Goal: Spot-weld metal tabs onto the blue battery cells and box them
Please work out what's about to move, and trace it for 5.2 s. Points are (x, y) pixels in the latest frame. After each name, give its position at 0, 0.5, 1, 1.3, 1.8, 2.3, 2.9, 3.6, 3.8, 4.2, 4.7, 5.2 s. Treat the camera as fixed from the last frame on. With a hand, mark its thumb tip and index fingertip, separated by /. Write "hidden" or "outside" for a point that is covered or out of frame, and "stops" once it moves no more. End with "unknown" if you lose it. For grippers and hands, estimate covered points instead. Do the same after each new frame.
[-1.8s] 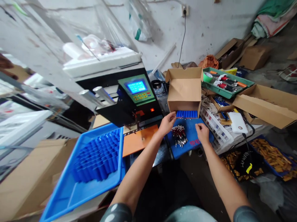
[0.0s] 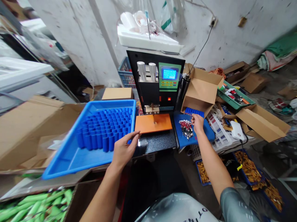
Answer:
blue battery cell: hidden hidden hidden hidden hidden hidden (93, 145) (153, 119) stops
wire lead with metal tabs: (192, 118) (166, 126) (154, 133) (153, 131) (144, 143) (150, 143) (158, 141) (166, 124) (161, 120) (157, 116) stops
left hand: (138, 136)/(139, 132) (161, 133)/(161, 130) (153, 135)/(152, 136) (152, 137)/(152, 138) (144, 145)/(143, 148) (112, 146)/(103, 147) (101, 143)/(99, 141) (155, 122)/(155, 121) (156, 122)/(155, 119) stops
right hand: (192, 113)/(194, 117) (167, 119)/(168, 120) (157, 124)/(159, 126) (156, 127)/(157, 129) (143, 143)/(146, 144) (148, 139)/(150, 141) (157, 136)/(158, 139) (167, 122)/(167, 124) (163, 117)/(163, 119) (158, 115)/(157, 117) stops

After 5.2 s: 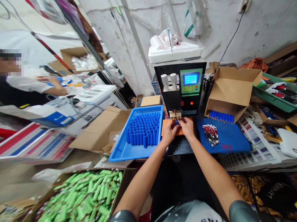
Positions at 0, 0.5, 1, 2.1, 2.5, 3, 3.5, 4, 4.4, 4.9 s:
wire lead with metal tabs: (178, 120) (178, 121) (179, 123) (179, 128) (181, 126) (180, 125) (179, 123) (179, 121) (178, 121) hidden
left hand: (178, 125)/(179, 121) (178, 125)/(178, 121) (180, 125)/(179, 123) (177, 130)/(179, 131) (179, 131)/(182, 123) (179, 126)/(179, 125) stops
right hand: (178, 119)/(178, 121) (178, 120)/(178, 120) (179, 124)/(181, 127) (178, 128)/(180, 129) (183, 124)/(185, 127) (181, 120)/(183, 124) unknown

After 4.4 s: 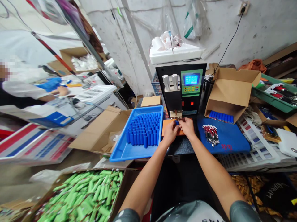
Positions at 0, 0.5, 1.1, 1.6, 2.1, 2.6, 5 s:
blue battery cell: (177, 123) (177, 123) (200, 118) hidden hidden hidden hidden
left hand: (178, 126)/(179, 125) (179, 126)/(180, 125) (202, 121)/(202, 119) (211, 113)/(208, 114) (208, 117)/(208, 117) (209, 119)/(211, 115) (159, 137)/(162, 133)

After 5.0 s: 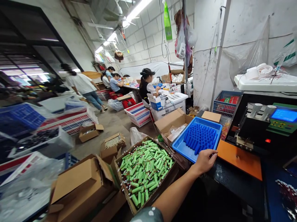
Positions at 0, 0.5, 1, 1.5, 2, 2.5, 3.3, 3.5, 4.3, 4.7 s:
blue battery cell: hidden hidden hidden hidden hidden hidden (199, 147) (213, 146) (240, 153) (240, 153)
wire lead with metal tabs: hidden hidden (285, 179) (244, 172) (231, 174) (239, 180) (247, 184) (248, 184) (252, 159) (244, 152)
left hand: (216, 155)/(219, 153) (217, 156)/(219, 154) (226, 162)/(226, 158) (242, 174)/(239, 175) (226, 172)/(226, 172) (198, 154)/(195, 152) (202, 149)/(200, 147) (220, 149)/(217, 146) (243, 159)/(241, 153) (243, 157)/(243, 152)

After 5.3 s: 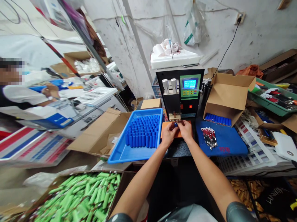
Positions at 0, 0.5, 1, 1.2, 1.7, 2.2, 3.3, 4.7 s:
wire lead with metal tabs: (177, 122) (177, 122) (178, 122) (178, 123) (177, 130) (177, 130) (180, 127) (178, 123)
left hand: (178, 127)/(178, 123) (178, 127)/(178, 123) (178, 127)/(178, 123) (179, 127)/(178, 124) (176, 134)/(173, 128) (174, 132)/(174, 133) (176, 135)/(181, 127) (178, 128)/(178, 128)
right hand: (178, 121)/(178, 124) (178, 121)/(178, 124) (178, 122)/(178, 123) (179, 123)/(179, 125) (179, 125)/(180, 127) (180, 125)/(182, 129) (182, 124)/(183, 129) (177, 122)/(178, 126)

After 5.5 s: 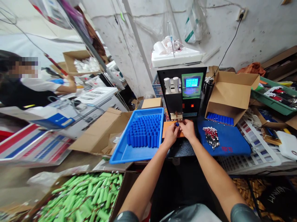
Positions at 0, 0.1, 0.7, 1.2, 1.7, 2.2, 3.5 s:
blue battery cell: (177, 124) (177, 124) (177, 124) (177, 125) (200, 124) (208, 117) hidden
left hand: (179, 127)/(180, 125) (179, 127)/(180, 126) (178, 127)/(180, 125) (180, 127)/(179, 126) (203, 127)/(201, 123) (212, 116)/(207, 118) (212, 113)/(208, 116)
right hand: (178, 121)/(179, 125) (178, 121)/(179, 125) (178, 121)/(179, 124) (185, 123)/(186, 126) (237, 131)/(235, 132) (235, 135)/(232, 136) (234, 135)/(232, 136)

